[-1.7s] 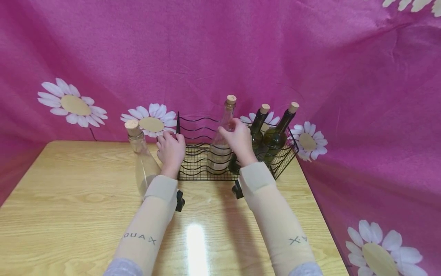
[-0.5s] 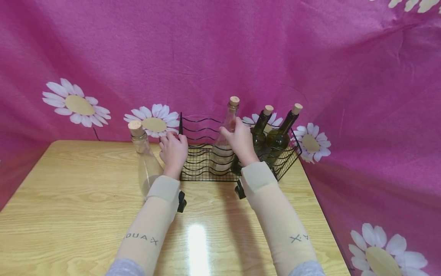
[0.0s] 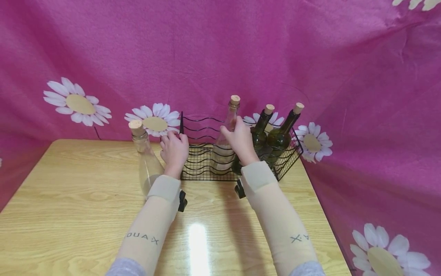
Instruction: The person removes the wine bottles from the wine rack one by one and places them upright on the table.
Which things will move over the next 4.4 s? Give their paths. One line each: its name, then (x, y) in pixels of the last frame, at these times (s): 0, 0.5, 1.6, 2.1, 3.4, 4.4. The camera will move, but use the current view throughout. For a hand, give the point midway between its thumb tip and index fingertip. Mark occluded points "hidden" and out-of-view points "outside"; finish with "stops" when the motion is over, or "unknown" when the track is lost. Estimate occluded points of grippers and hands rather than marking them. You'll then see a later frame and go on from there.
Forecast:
clear glass bottle with cork: (225, 141) (226, 141) (226, 141) (226, 141) (227, 134) (230, 124)
right hand: (228, 125) (227, 124) (227, 124) (228, 125) (229, 119) (233, 108)

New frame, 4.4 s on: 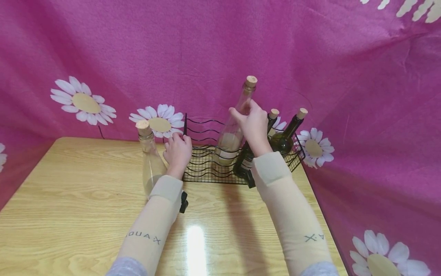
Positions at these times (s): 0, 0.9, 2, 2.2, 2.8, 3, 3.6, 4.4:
clear glass bottle with cork: (234, 126) (236, 117) (243, 107) (245, 105) (253, 99) (254, 99) (258, 106) (261, 113)
right hand: (238, 111) (239, 102) (247, 90) (251, 88) (259, 79) (262, 78) (265, 84) (267, 90)

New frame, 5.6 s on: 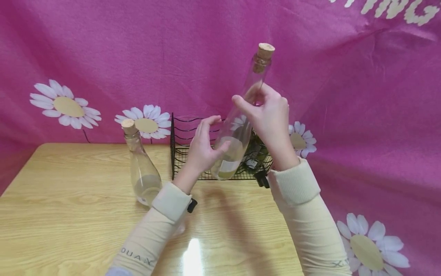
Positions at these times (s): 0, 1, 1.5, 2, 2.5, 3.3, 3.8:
clear glass bottle with cork: (240, 123) (231, 139) (230, 146) (229, 155) (224, 160) (216, 162) (207, 165)
left hand: (227, 129) (225, 145) (224, 152) (223, 159) (219, 164) (209, 170) (201, 172)
right hand: (242, 100) (230, 120) (229, 128) (228, 136) (223, 142) (214, 144) (206, 148)

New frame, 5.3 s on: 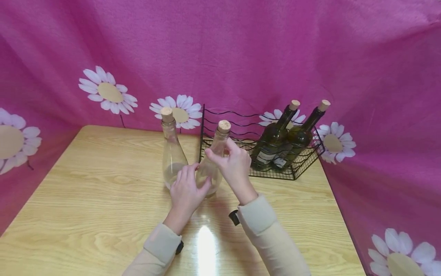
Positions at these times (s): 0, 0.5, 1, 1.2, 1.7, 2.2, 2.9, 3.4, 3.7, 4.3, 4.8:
left hand: (208, 170) (206, 169) (206, 168) (206, 169) (206, 169) (207, 168) (215, 172) (233, 177) (238, 176) (247, 172) (253, 158)
right hand: (214, 148) (212, 149) (212, 148) (212, 146) (211, 145) (221, 142) (238, 144) (245, 145) (250, 145) (263, 143) (274, 141)

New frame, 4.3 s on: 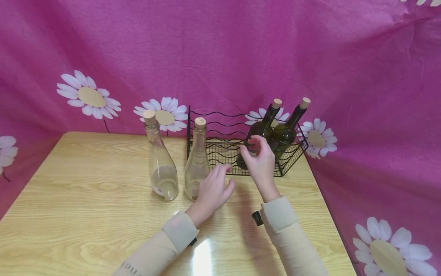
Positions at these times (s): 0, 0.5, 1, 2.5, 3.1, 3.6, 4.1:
left hand: (234, 171) (240, 158) (242, 147) (240, 138) (228, 132) stops
right hand: (248, 142) (259, 139) (268, 138) (271, 119) (270, 117) (265, 117) (264, 120)

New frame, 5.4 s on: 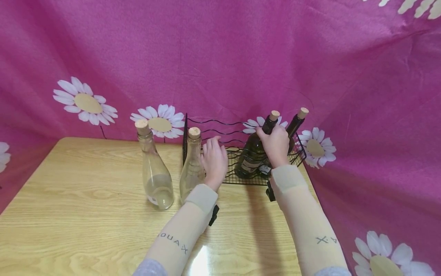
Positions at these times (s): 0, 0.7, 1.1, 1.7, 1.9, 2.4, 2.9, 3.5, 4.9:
dark green wine bottle with cork: (255, 148) (255, 148) (255, 148) (256, 147) (256, 145) (259, 140) (262, 135) (266, 129) (276, 116)
right hand: (264, 131) (265, 131) (264, 131) (265, 128) (266, 125) (270, 120) (274, 115) (278, 107) (294, 91)

